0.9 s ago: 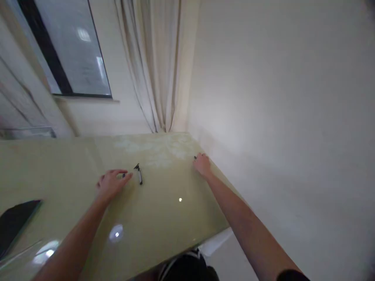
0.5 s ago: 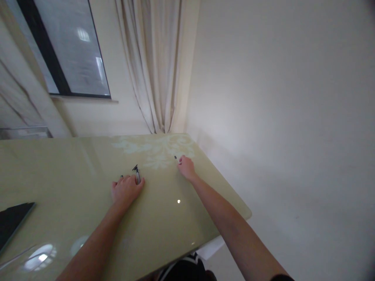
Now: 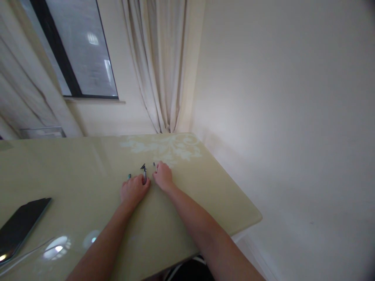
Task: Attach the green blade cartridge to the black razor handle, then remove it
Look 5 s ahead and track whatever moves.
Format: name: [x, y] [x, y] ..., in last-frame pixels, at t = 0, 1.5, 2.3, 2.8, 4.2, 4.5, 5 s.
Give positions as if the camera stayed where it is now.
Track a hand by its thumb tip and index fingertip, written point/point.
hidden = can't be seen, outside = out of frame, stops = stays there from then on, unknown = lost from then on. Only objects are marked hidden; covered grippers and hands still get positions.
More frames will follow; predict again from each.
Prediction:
black and silver razor handle: [145, 174] [168, 175] [167, 180] [168, 181] [196, 158] [196, 158] [188, 161]
green blade cartridge: [143, 166] [169, 162] [161, 178] [161, 179] [184, 165] stops
left hand: [148, 178]/[144, 185] [166, 186]/[163, 192] [165, 184]/[164, 175] [164, 185]/[164, 175] [185, 171]/[183, 165] [185, 172]/[181, 163] [130, 177]/[125, 171]
right hand: [156, 173]/[157, 168] [166, 170]/[165, 177] [167, 177]/[167, 187] [167, 179]/[169, 187] [198, 150]/[192, 159] [198, 150]/[192, 159] [190, 154]/[184, 163]

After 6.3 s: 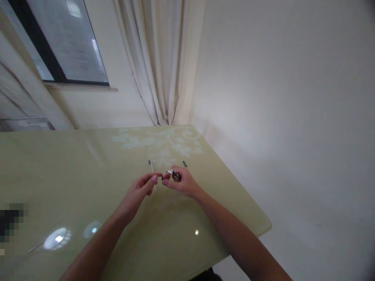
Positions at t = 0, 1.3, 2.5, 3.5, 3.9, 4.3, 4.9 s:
black and silver razor handle: [175, 176] [169, 176] [170, 175] [170, 175] [170, 176] [169, 175] [203, 155]
green blade cartridge: [161, 178] [155, 173] [156, 174] [156, 174] [155, 175] [154, 173] [198, 151]
left hand: [157, 177]/[161, 177] [156, 179]/[156, 167] [157, 181]/[156, 166] [157, 180]/[157, 167] [159, 181]/[157, 169] [155, 178]/[155, 168] [152, 178]/[149, 187]
right hand: [162, 183]/[164, 181] [163, 177]/[160, 175] [163, 177]/[159, 176] [163, 177]/[159, 176] [162, 178]/[159, 177] [161, 179]/[160, 177] [202, 155]/[201, 157]

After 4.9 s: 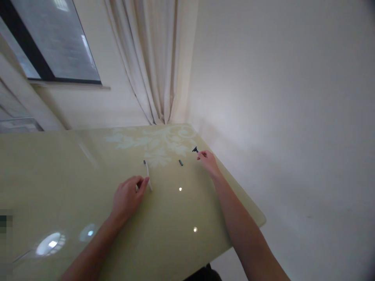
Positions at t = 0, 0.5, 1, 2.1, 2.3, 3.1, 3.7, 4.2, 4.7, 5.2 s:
black and silver razor handle: [199, 154] [195, 157] [194, 158] hidden hidden [195, 163] stops
green blade cartridge: [195, 149] [190, 152] stops
green blade cartridge: [180, 163] [180, 163] [180, 163] [180, 163] [180, 161] [159, 174] [156, 177] [161, 177] [161, 177] [164, 178]
white toothbrush with dark bristles: [148, 175] [148, 175] [148, 175] [196, 153] [196, 153] [171, 167] [171, 168] [174, 167] stops
left hand: [148, 179]/[145, 188] [151, 181]/[145, 189] [151, 181]/[145, 190] [180, 165]/[175, 158] [179, 163]/[177, 160] [161, 175]/[161, 170] [156, 176]/[159, 176] [163, 181]/[164, 171] [164, 180]/[160, 173] [164, 179]/[162, 180]
right hand: [198, 153]/[198, 155] [193, 156]/[193, 159] [192, 158]/[192, 160] [194, 146]/[191, 156] [192, 147]/[188, 154] [161, 171]/[165, 176] [162, 171]/[164, 177] [161, 175]/[165, 173] [163, 175]/[166, 172] [166, 174]/[167, 171]

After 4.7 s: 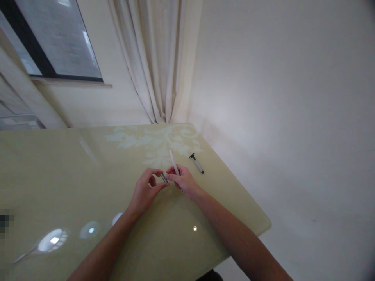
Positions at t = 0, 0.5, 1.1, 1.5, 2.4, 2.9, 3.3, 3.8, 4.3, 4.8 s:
green blade cartridge: [165, 179] [168, 179] [169, 183] [155, 169] stops
white toothbrush with dark bristles: [175, 167] [177, 166] [175, 169] [175, 169] [170, 174] [171, 173] [168, 176] stops
left hand: [167, 181]/[162, 174] [166, 180]/[164, 180] [170, 183]/[171, 174] [159, 173]/[157, 164] stops
right hand: [165, 176]/[168, 173] [168, 175]/[169, 171] [164, 177]/[165, 171] [172, 166]/[168, 174] [168, 172]/[171, 182] [167, 172]/[171, 182] [168, 174]/[170, 183] stops

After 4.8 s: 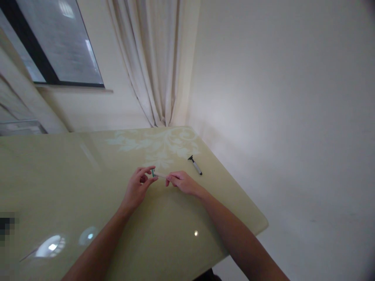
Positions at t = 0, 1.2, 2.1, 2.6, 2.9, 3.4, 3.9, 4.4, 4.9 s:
white toothbrush with dark bristles: [166, 179] [167, 175] [168, 172] [168, 171] [169, 171] [167, 171] [166, 174] stops
right hand: [167, 177]/[167, 186] [166, 174]/[164, 181] stops

